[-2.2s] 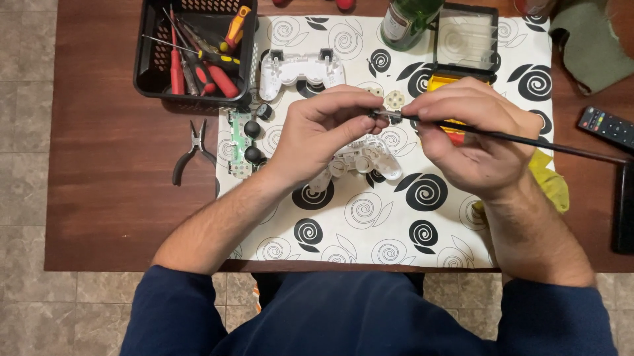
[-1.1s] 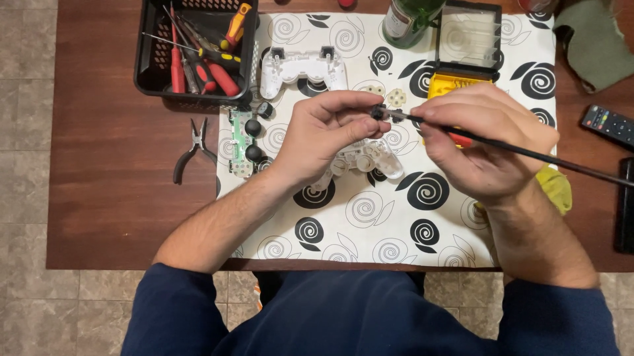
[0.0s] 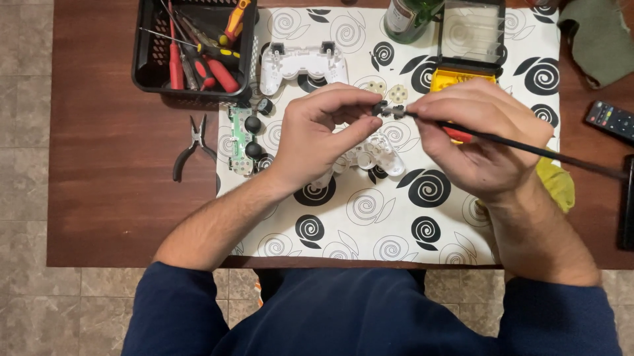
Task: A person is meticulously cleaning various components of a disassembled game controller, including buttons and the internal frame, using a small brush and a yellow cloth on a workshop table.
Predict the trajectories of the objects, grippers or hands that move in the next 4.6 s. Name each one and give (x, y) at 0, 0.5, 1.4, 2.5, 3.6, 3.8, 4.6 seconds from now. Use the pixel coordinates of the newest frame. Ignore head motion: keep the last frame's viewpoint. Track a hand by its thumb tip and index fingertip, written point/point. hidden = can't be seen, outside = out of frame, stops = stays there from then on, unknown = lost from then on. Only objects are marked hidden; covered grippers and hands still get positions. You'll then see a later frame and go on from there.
thin black paintbrush: (501, 140) (506, 135) (481, 129) (430, 182) stops
small black controller button: (380, 108) (379, 105) (379, 107) (392, 131) (417, 185) (420, 188) (440, 181)
yellow cloth: (554, 184) (554, 184) (554, 184) (554, 184) (566, 205) (564, 214) (469, 215)
left hand: (378, 122)/(380, 98) (375, 119)/(378, 90) (376, 124)/(379, 96) (388, 146)/(396, 121) (410, 197)/(420, 176) (412, 200)/(422, 179) (435, 193)/(446, 172)
right hand: (417, 112)/(424, 104) (421, 109)/(429, 101) (423, 113)/(421, 111) (452, 191)/(442, 176) (518, 189)/(525, 184) (528, 187)/(546, 188) (502, 214)/(497, 208)

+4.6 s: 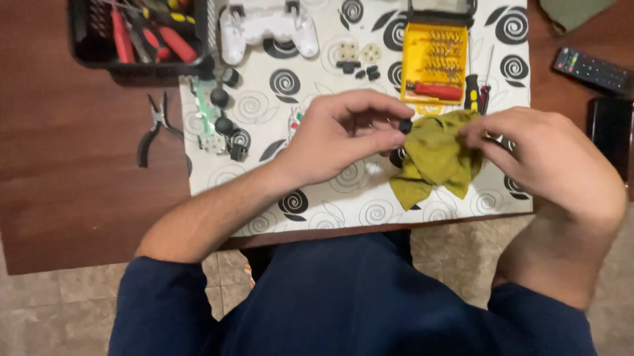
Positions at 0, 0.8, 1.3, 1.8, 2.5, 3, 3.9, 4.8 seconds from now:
small black controller button: (405, 126) (393, 129) (370, 93) (343, 65) (354, 75) (354, 73) (348, 67) (347, 75)
yellow cloth: (437, 156) (476, 150) (396, 131) (355, 106) (368, 116) (364, 110) (393, 87) (364, 102)
left hand: (402, 140)/(409, 114) (389, 143)/(395, 116) (373, 105)/(372, 81) (349, 80)/(342, 48) (348, 92)/(360, 55) (352, 88)/(357, 54) (339, 80)/(360, 55) (352, 89)/(350, 57)
right hand: (476, 146)/(470, 142) (502, 157)/(502, 132) (378, 106)/(384, 74) (373, 64)/(365, 47) (385, 79)/(376, 56) (367, 66)/(366, 53) (451, 27)/(424, 2) (353, 87)/(358, 73)

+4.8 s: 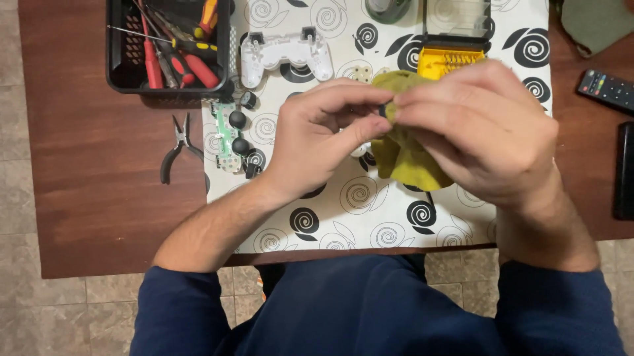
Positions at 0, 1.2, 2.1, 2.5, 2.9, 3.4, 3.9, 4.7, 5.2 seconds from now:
yellow cloth: (409, 143) (418, 149) (425, 138) (417, 141) (409, 153) (407, 151) (419, 143) (404, 151) (439, 131)
right hand: (389, 123)/(395, 111) (402, 119)/(408, 108) (426, 86)/(433, 90) (416, 100)/(428, 99) (400, 135)/(403, 121) (396, 133)/(396, 120) (423, 101)/(430, 100) (393, 116)/(401, 114) (473, 73)/(502, 69)

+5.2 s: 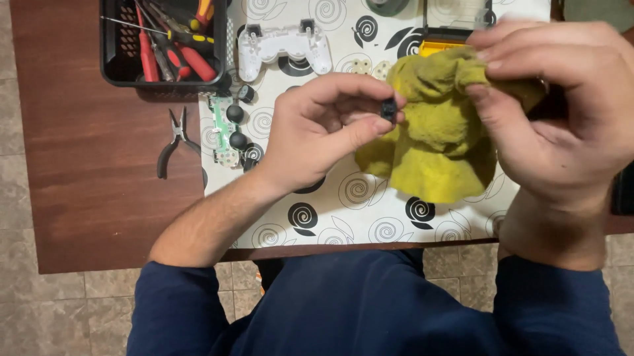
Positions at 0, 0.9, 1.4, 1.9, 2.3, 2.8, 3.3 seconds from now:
small black controller button: (388, 110) (377, 108) (362, 83) (350, 96) stops
yellow cloth: (438, 127) (410, 150) (477, 134) (512, 125) (503, 143) (462, 174) (470, 178)
left hand: (385, 128)/(387, 92) (380, 118)/(386, 96) (361, 85)/(351, 90) (341, 94)/(345, 103) (344, 97)/(347, 96) (339, 89)/(339, 87) (329, 143)/(324, 141)
right hand: (472, 67)/(502, 63) (383, 125)/(400, 115) unknown

